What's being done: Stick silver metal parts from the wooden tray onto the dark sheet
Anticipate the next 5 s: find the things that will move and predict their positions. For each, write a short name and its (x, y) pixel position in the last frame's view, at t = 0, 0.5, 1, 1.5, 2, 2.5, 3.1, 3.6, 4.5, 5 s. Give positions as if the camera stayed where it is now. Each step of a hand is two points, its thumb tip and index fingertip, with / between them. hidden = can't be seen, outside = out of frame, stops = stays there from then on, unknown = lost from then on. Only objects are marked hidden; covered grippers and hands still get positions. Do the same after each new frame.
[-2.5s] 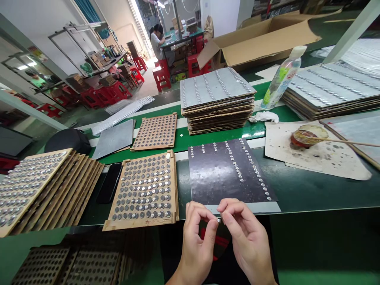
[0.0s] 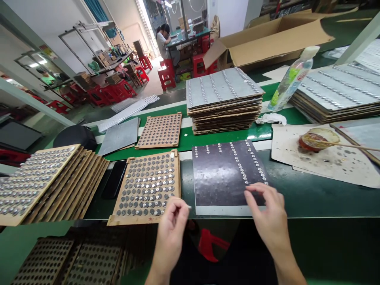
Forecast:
small silver metal disc: (247, 184) (247, 184) (243, 182) (208, 217) (206, 218) (208, 218) (214, 221) (214, 220) (212, 217) (215, 215)
right hand: (246, 191)/(244, 189) (248, 181)/(247, 182) (246, 180)/(247, 183) (213, 216)/(212, 219) (211, 223)/(210, 218) (216, 217)/(215, 223) (223, 216)/(220, 220) (219, 212)/(217, 226) (217, 219)/(215, 225) (220, 217)/(217, 219)

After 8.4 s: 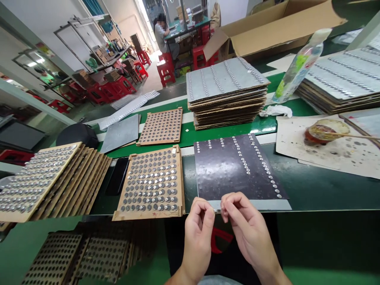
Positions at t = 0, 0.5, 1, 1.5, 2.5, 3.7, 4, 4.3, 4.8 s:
small silver metal disc: (248, 173) (248, 173) (246, 175) (235, 180) (213, 213) (218, 215) (219, 217) (217, 214) (216, 212)
left hand: (210, 205)/(213, 219) (122, 184)/(126, 188) unknown
right hand: (226, 199)/(226, 207) (251, 176)/(253, 175) (251, 174)/(253, 174) (239, 179)/(238, 182) (219, 214)/(217, 219) (221, 212)/(220, 218) (228, 207)/(219, 214) (221, 216)/(219, 219) (220, 215)/(218, 221)

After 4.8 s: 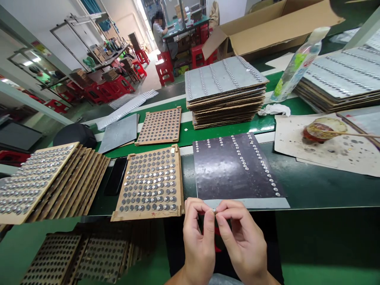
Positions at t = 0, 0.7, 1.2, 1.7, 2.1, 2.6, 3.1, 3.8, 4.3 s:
small silver metal disc: (246, 168) (246, 168) (246, 168) (242, 171) (206, 202) (207, 215) (206, 212) (215, 215) (217, 215)
left hand: (208, 207)/(212, 218) (209, 203)/(211, 215) (122, 183)/(126, 187) (119, 188)/(121, 192) (179, 201)/(181, 207) (207, 207)/(209, 218) (204, 207)/(207, 217) (208, 210)/(212, 220) (211, 210)/(214, 221)
right hand: (219, 214)/(217, 220) (224, 197)/(222, 202) (248, 168)/(248, 170) (246, 167)/(248, 171) (220, 196)/(219, 198) (216, 214)/(213, 215) (217, 212)/(215, 219) (224, 211)/(220, 213) (224, 209)/(218, 212)

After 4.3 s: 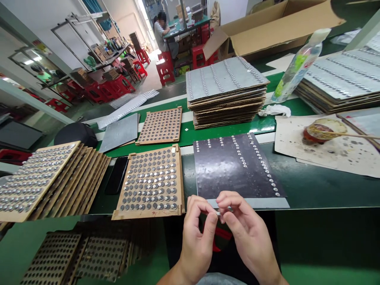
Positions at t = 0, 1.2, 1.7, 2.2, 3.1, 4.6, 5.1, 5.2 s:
small silver metal disc: (218, 214) (197, 202) hidden hidden hidden hidden hidden hidden
small silver metal disc: (245, 165) (245, 165) (245, 165) (241, 167) (206, 208) (214, 216) (213, 215) (212, 212)
left hand: (212, 209)/(215, 220) (191, 197)/(194, 208) unknown
right hand: (224, 208)/(219, 212) (237, 186)/(237, 181) (245, 166)/(246, 168) (244, 165)/(246, 169) (215, 210)/(211, 212) (228, 206)/(224, 211) (220, 207)/(219, 217) (222, 216)/(219, 208)

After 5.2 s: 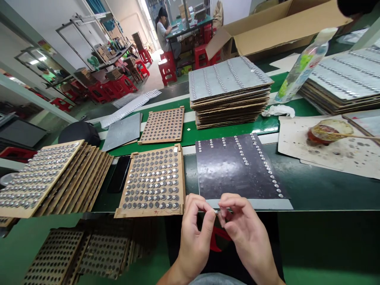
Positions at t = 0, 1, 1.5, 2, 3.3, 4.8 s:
small silver metal disc: (216, 211) (188, 200) hidden hidden hidden hidden
small silver metal disc: (246, 164) (246, 164) (246, 164) (245, 164) (238, 167) (227, 204)
left hand: (209, 206)/(212, 218) (180, 196)/(183, 205) (129, 193)/(131, 196) (140, 196)/(142, 199) (198, 174)/(201, 174) (222, 200)/(223, 204)
right hand: (225, 216)/(222, 207) (240, 180)/(241, 174) (250, 163)/(251, 163) (249, 164)/(249, 165) (236, 170)/(234, 169) (228, 203)/(224, 204)

